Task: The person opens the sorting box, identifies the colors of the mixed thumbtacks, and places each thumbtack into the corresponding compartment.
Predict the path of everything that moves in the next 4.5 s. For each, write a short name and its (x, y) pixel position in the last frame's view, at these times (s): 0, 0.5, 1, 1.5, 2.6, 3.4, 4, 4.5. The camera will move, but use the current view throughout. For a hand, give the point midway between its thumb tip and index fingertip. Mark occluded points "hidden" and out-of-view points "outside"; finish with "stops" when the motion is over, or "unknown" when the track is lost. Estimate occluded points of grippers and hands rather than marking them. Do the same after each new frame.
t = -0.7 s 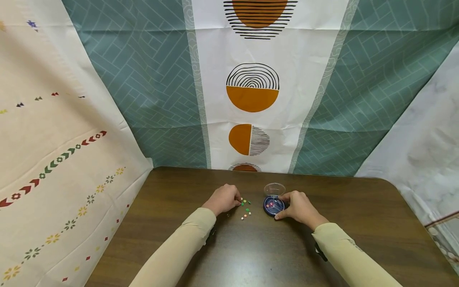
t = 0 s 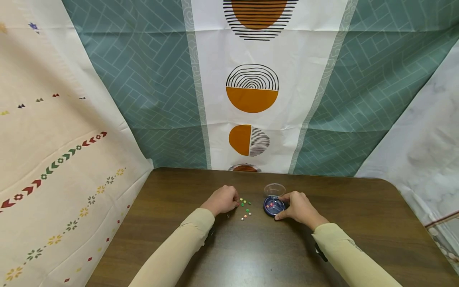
pink thumbtack: hidden hidden (246, 191) (250, 184) (270, 200) stops
left hand: (235, 206) (236, 202) (242, 192) (248, 185) (268, 200) (269, 199) (255, 195) (243, 215)

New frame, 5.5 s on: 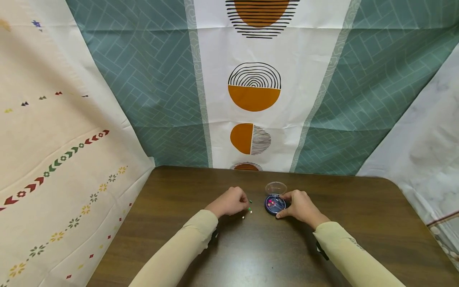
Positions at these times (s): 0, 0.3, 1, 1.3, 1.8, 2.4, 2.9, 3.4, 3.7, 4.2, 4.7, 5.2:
reddish-pink thumbtack: (250, 200) (252, 196) (260, 185) (267, 187) (268, 194) (270, 200) stops
left hand: (244, 208) (249, 195) (259, 186) (263, 189) (266, 193) (268, 198) (267, 192) (257, 182) (248, 182) (242, 190) (242, 198) (242, 199)

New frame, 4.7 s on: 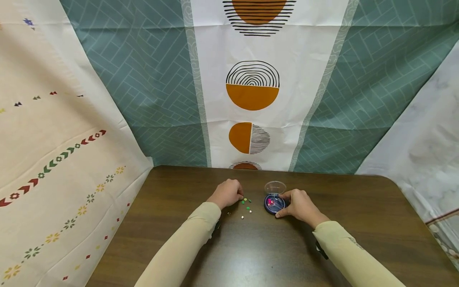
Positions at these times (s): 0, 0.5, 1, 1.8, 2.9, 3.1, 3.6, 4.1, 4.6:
yellow thumbtack: (242, 197) (241, 197) (241, 196) hidden hidden hidden hidden (271, 208) (271, 208)
left hand: (241, 198) (241, 199) (240, 198) (256, 192) (274, 204) (275, 206) (274, 208) (252, 189) (231, 194)

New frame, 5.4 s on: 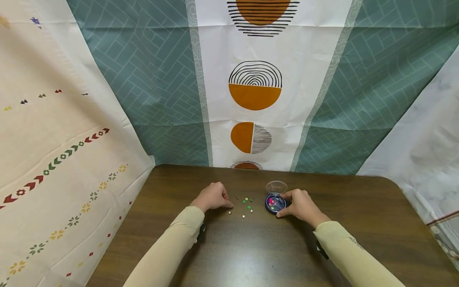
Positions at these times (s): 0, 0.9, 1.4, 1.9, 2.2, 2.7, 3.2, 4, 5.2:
green thumbtack: (229, 203) (234, 196) (236, 192) (251, 188) (260, 190) (270, 194) (274, 201) (275, 207) (275, 209)
left hand: (226, 207) (222, 201) (232, 192) (248, 187) (257, 190) (267, 195) (272, 201) (274, 203) (239, 193)

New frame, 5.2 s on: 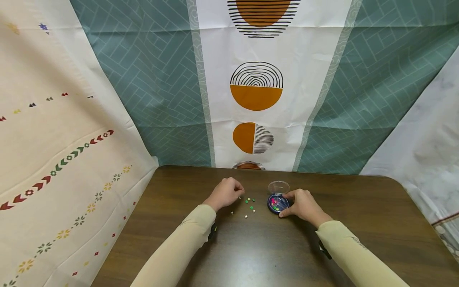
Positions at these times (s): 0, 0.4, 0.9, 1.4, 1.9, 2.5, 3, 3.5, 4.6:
green thumbtack: (247, 202) (247, 202) (246, 201) (247, 200) hidden hidden (256, 192) (268, 189) (279, 204)
left hand: (241, 193) (244, 199) (245, 201) (246, 203) (243, 204) (244, 199) (253, 193) (265, 190) (278, 205)

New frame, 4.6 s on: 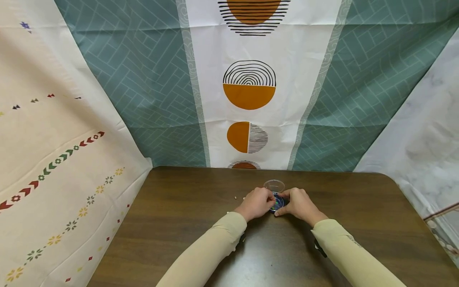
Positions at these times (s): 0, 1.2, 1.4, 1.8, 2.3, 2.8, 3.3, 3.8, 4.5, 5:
green thumbtack: (247, 207) (247, 207) (247, 207) (247, 207) (247, 207) (247, 207) (247, 206) (248, 204) (250, 195) (262, 196)
left hand: (273, 204) (256, 188) (249, 188) (240, 195) (243, 205) (244, 207) (245, 208) (245, 207) (248, 197) (260, 196)

